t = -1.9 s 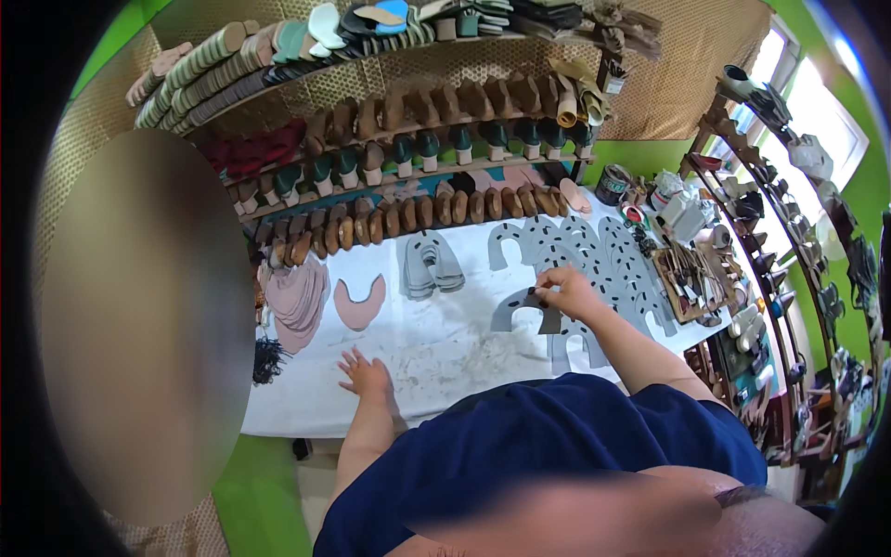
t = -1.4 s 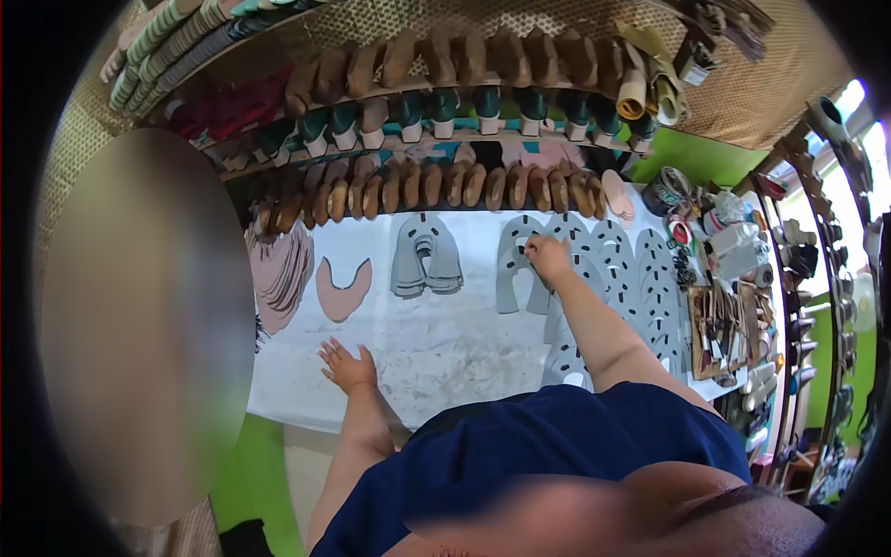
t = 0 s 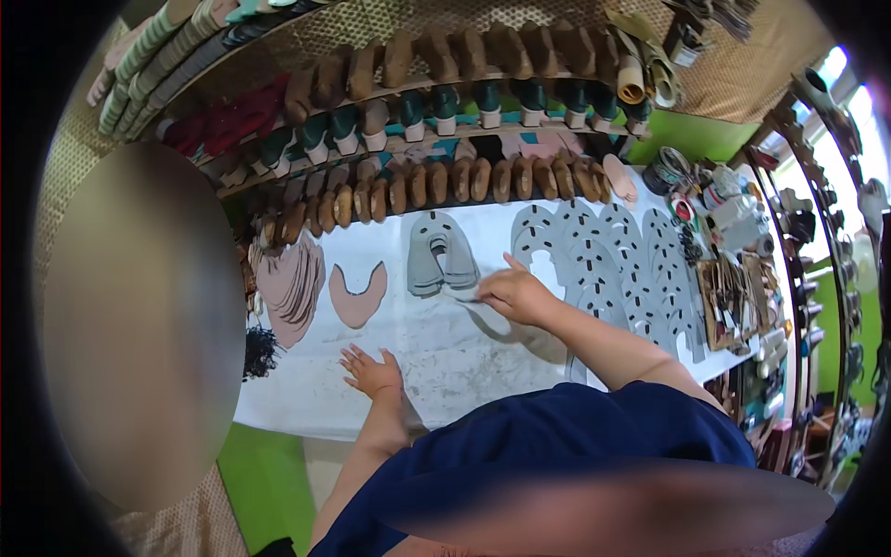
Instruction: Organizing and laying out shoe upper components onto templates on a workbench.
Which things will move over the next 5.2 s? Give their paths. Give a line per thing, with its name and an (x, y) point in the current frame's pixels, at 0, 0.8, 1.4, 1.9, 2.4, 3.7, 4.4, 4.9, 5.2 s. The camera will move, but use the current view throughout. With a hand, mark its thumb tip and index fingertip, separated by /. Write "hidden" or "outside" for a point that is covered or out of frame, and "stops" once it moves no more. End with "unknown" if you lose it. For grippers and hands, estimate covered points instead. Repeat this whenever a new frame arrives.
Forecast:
gray U-shaped shoe upper: (469, 297) (540, 267) (541, 253) stops
gray U-shaped shoe upper: hidden hidden (436, 238) (434, 240) (499, 329) (548, 276) stops
right hand: (488, 301)/(482, 297) (552, 252)/(551, 248) (454, 226)/(455, 210) (443, 232)/(443, 226) (511, 329)/(505, 320) (462, 235)/(472, 211) (439, 223)/(443, 206) (441, 224)/(439, 213) (440, 239)/(439, 232)

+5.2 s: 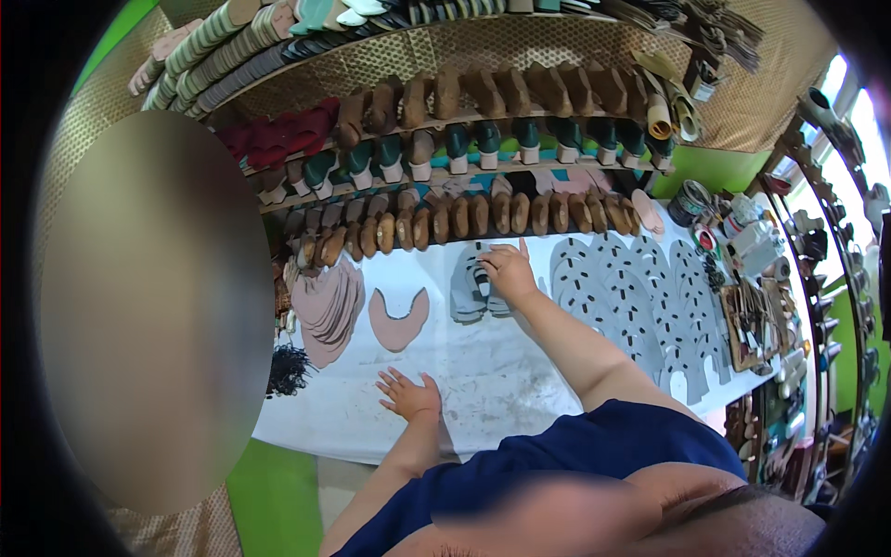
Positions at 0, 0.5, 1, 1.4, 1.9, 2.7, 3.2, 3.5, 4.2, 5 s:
gray U-shaped shoe upper: (476, 270) (584, 372) (588, 338) (577, 325) (580, 330) (587, 340) (587, 340) (587, 340) (587, 340) hidden
gray U-shaped shoe upper: hidden (481, 265) (481, 265) (481, 265) (476, 267) (562, 354) (600, 379) (597, 356) (608, 433) (584, 340)
right hand: (484, 266)/(482, 260) (605, 365)/(601, 357) (592, 330)/(591, 326) (555, 299)/(557, 284) (480, 251)/(486, 243) (578, 353)/(576, 348) (610, 368)/(612, 361) (599, 347)/(602, 340) (623, 418)/(622, 413) (562, 322)/(563, 304)

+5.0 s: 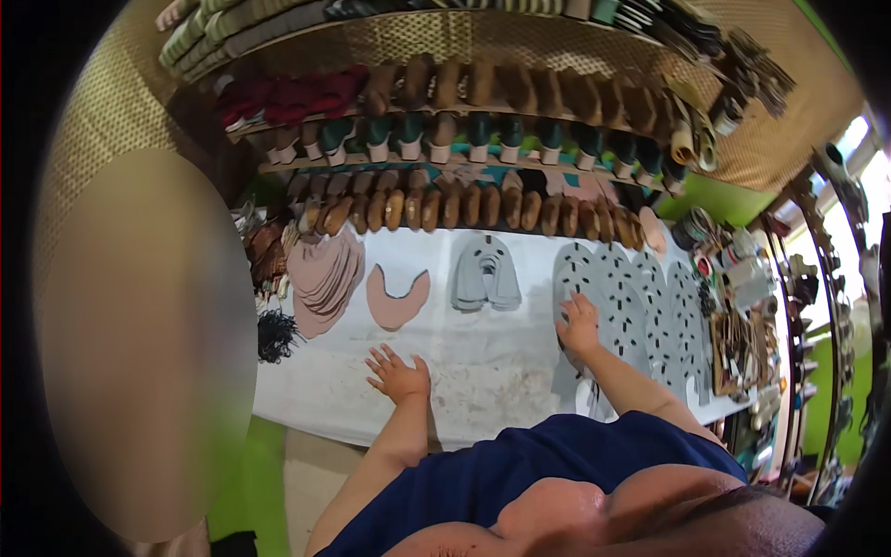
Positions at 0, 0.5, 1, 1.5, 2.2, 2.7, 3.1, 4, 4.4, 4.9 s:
stack of gray U-shaped shoe uppers: (486, 270) (486, 270) (486, 270) (486, 270) (486, 270) (486, 270) (486, 270) (485, 274) (442, 279) (430, 316)
gray U-shaped shoe upper: (578, 343) (583, 348) (589, 354) (598, 363) hidden hidden hidden hidden hidden hidden
gray U-shaped shoe upper: (486, 256) (481, 258) (498, 280) (591, 408) (582, 385) (580, 371) hidden hidden hidden hidden
right hand: (559, 323)/(562, 305) (492, 241)/(495, 236) (514, 276)/(512, 272) (610, 402)/(608, 398) (587, 372)/(591, 360) (520, 295)/(525, 275) (488, 249)/(502, 235) (484, 262)/(500, 246) (447, 285)/(462, 265) (440, 301)/(443, 276)

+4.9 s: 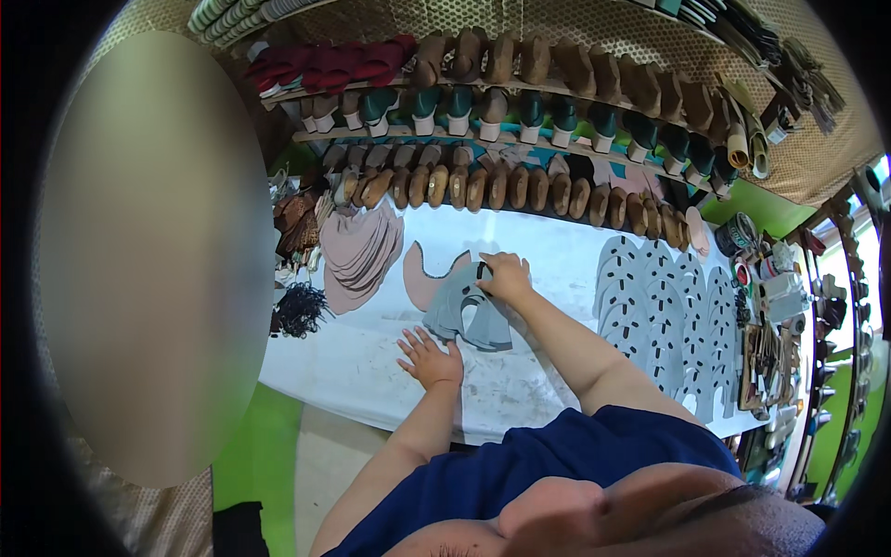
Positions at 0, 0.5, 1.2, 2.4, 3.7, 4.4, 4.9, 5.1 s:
gray U-shaped shoe upper: hidden (470, 288) (573, 263) (579, 256) (580, 236) stops
gray U-shaped shoe upper: hidden hidden (465, 290) (465, 290) (465, 290) (537, 329) (574, 265) (573, 267)
right hand: (477, 286)/(482, 260) (480, 283)/(480, 272) (573, 251)/(575, 247) (572, 243)/(573, 240) (481, 282)/(484, 260) (554, 329)/(550, 322) (576, 255)/(577, 251) (572, 257)/(575, 243)

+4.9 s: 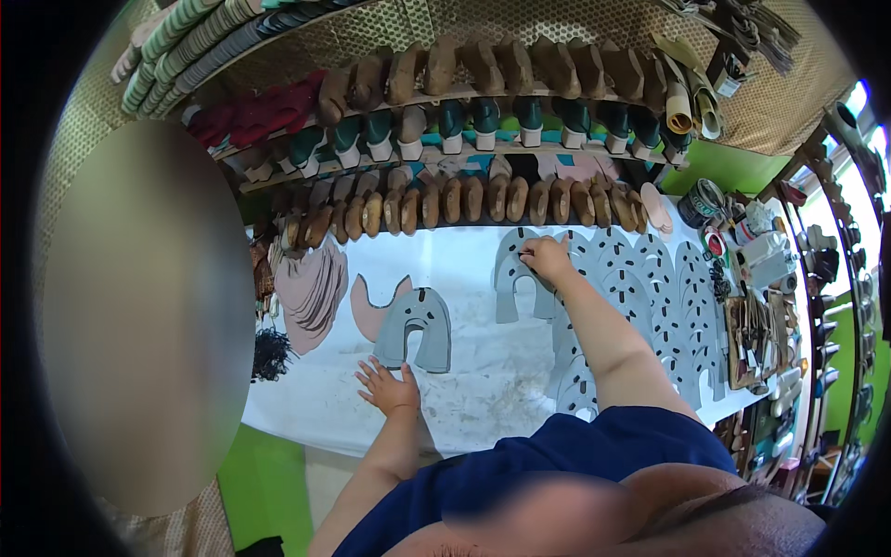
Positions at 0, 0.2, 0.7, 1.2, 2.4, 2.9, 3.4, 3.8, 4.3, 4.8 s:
gray U-shaped shoe upper: (418, 312) (418, 312) (418, 312) (412, 311) (523, 297) stops
right hand: (524, 259)/(526, 255) (521, 263)/(523, 247) (482, 296)/(491, 263) (431, 315)/(428, 308) (527, 287)/(527, 281) (503, 337)/(513, 303) (505, 330)/(513, 300) unknown

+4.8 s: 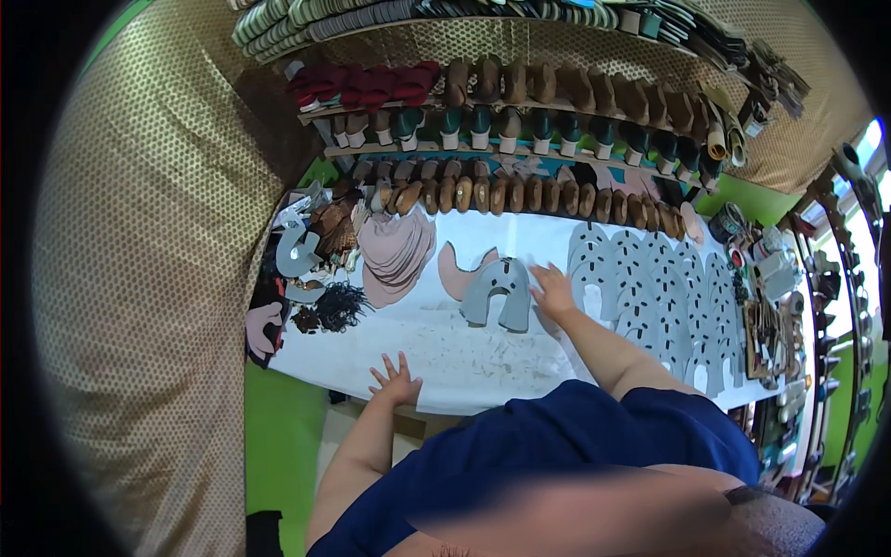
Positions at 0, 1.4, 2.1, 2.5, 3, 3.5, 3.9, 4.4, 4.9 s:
gray U-shaped shoe upper: (501, 278) (593, 320) (587, 300) (587, 298) (590, 291) stops
gray U-shaped shoe upper: hidden (502, 278) (502, 278) (502, 278) (502, 278) (498, 281) (503, 292) (594, 333) (603, 380)
left hand: (424, 383)/(399, 353) (432, 384)/(395, 350) (459, 383)/(419, 353) unknown
right hand: (533, 292)/(534, 272) (603, 327)/(599, 317) (591, 297)/(592, 294) (592, 295)/(594, 288) (572, 308)/(576, 283) (510, 281)/(508, 265) (516, 292)/(516, 288) (589, 311)/(584, 305) (616, 368)/(608, 357)

